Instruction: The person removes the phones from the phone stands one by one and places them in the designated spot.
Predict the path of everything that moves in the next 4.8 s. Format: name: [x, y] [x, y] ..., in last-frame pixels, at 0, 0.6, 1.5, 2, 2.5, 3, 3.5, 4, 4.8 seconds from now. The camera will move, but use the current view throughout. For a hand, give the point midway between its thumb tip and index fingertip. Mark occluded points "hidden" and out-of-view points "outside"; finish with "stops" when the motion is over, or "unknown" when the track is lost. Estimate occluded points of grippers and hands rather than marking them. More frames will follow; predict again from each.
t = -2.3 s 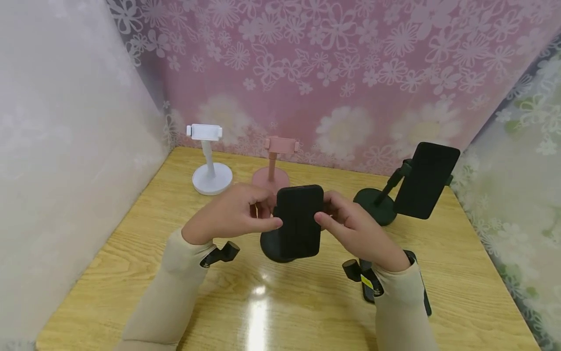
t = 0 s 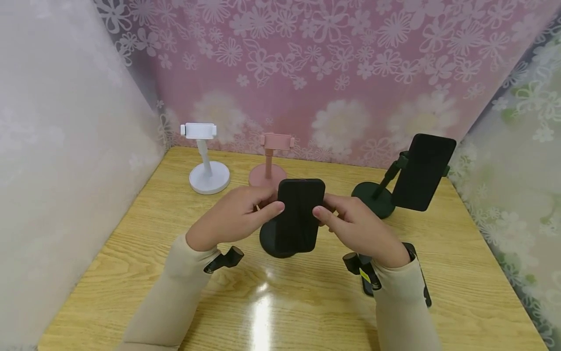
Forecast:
small black smartphone: [299, 215] [298, 216] [302, 212] [302, 215] [302, 208] [294, 209] [297, 210] [301, 234] [294, 208]
black phone stand: [271, 237] [271, 237] [274, 235] [275, 239] [277, 241] [280, 241] stops
left hand: [280, 210] [284, 216] [287, 209] [288, 219] [292, 219] [293, 219] [292, 220] [294, 219] [298, 218]
right hand: [322, 217] [320, 214] [326, 211] [322, 205] [302, 188] [293, 197] [296, 200] [301, 199] [290, 190]

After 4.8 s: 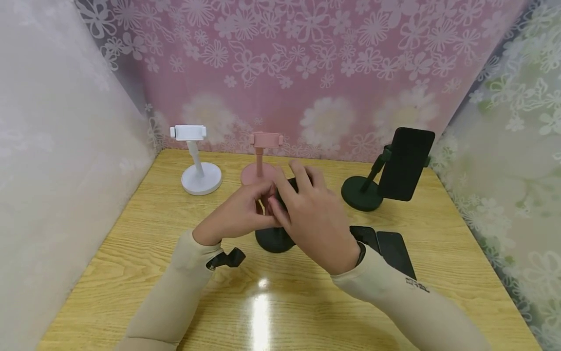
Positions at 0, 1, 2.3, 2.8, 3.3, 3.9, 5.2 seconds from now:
small black smartphone: [284, 203] [290, 198] [298, 215] [301, 217] [300, 218] [299, 218] [304, 231]
left hand: [289, 212] [297, 205] [296, 210] [296, 209] [296, 207] [299, 207] [305, 212]
right hand: [279, 185] [285, 182] [287, 182] [287, 182] [289, 182] [291, 183] [309, 200]

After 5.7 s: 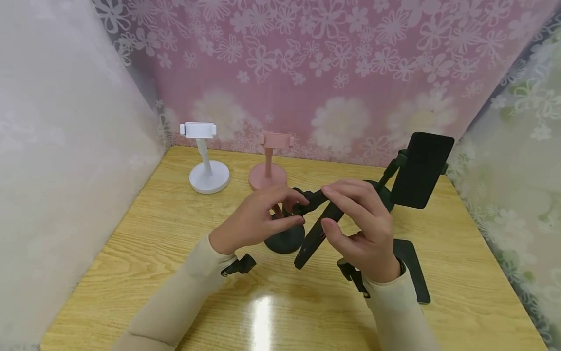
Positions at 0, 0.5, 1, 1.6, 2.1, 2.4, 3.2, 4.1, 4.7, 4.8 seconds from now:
small black smartphone: [317, 234] [333, 242] [347, 249] [341, 252] [339, 253] [337, 256] [340, 256] stops
black phone stand: [286, 232] [287, 227] [286, 225] [286, 224] [287, 225] [286, 224] [284, 223] [285, 223] [288, 219] [289, 220]
left hand: [311, 213] [309, 210] [306, 207] [305, 203] [305, 204] [305, 204] [303, 203] [300, 201] [302, 215] [302, 213]
right hand: [328, 206] [344, 208] [338, 211] [325, 220] [325, 224] [328, 231] [330, 229] [332, 194] [361, 181] [365, 182]

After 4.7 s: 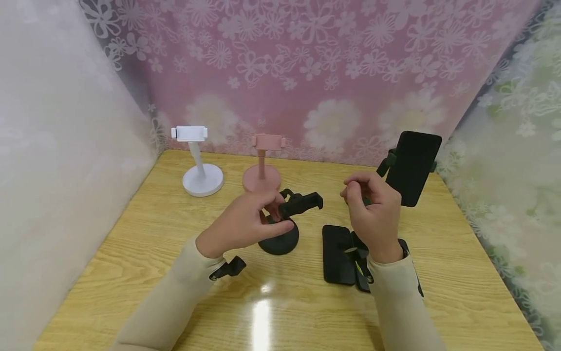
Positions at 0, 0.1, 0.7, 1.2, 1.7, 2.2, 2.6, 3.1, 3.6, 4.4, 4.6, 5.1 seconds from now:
black phone stand: [281, 222] [283, 223] [290, 205] [311, 171] [312, 169] [307, 166] stops
large black smartphone: [413, 169] [413, 169] [413, 169] [413, 169] [413, 169] [413, 169] [413, 169] [413, 169] [411, 167] [389, 167] [383, 165] [368, 160]
dark green phone stand: [383, 169] [383, 169] [383, 169] [383, 169] [383, 169] [383, 169] [383, 169] [383, 169] [370, 181] [353, 191] [350, 191] [351, 196]
left hand: [294, 217] [295, 215] [298, 173] [309, 163] [305, 158] [304, 169] [264, 160] [246, 157] [249, 160] [256, 166] stops
right hand: [352, 182] [355, 183] [366, 188] [369, 190] [353, 190] [349, 189] [361, 178] [436, 156] [442, 156] [416, 162] [407, 161] [387, 162]

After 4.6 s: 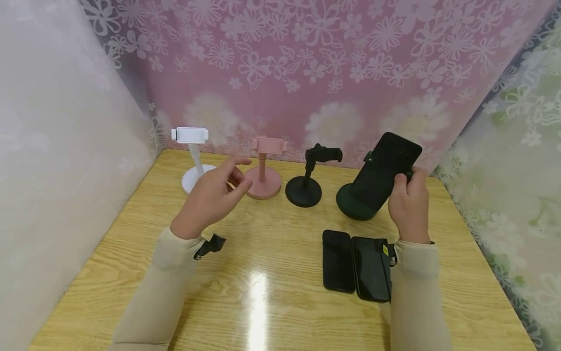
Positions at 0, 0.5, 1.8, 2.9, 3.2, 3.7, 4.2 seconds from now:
large black smartphone: [386, 172] [371, 167] [376, 170] [295, 217] [289, 218] [289, 225] [288, 225]
dark green phone stand: [352, 199] [354, 204] [355, 209] [268, 225] [260, 229] [257, 242] [256, 244]
left hand: [259, 172] [260, 174] [262, 178] [289, 214] [282, 214] [279, 222] [278, 221]
right hand: [411, 169] [391, 168] [398, 170] [318, 208] [309, 211] [306, 218] [310, 222]

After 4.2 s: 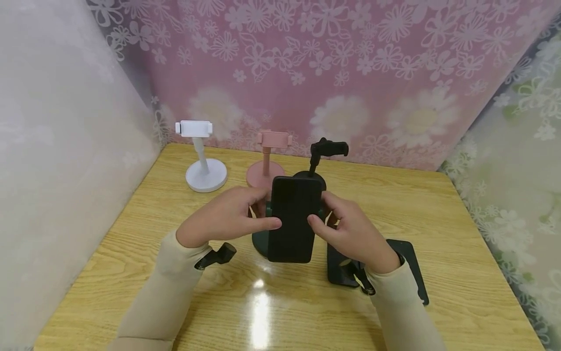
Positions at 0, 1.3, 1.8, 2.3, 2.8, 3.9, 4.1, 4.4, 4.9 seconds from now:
large black smartphone: [294, 219] [285, 201] [284, 202] [286, 203] [288, 202] [293, 202] stops
dark green phone stand: [261, 239] [267, 242] [267, 242] [268, 241] stops
left hand: [283, 216] [282, 216] [286, 217] [294, 213] stops
right hand: [316, 217] [284, 184] [283, 187] [288, 187] [288, 184] stops

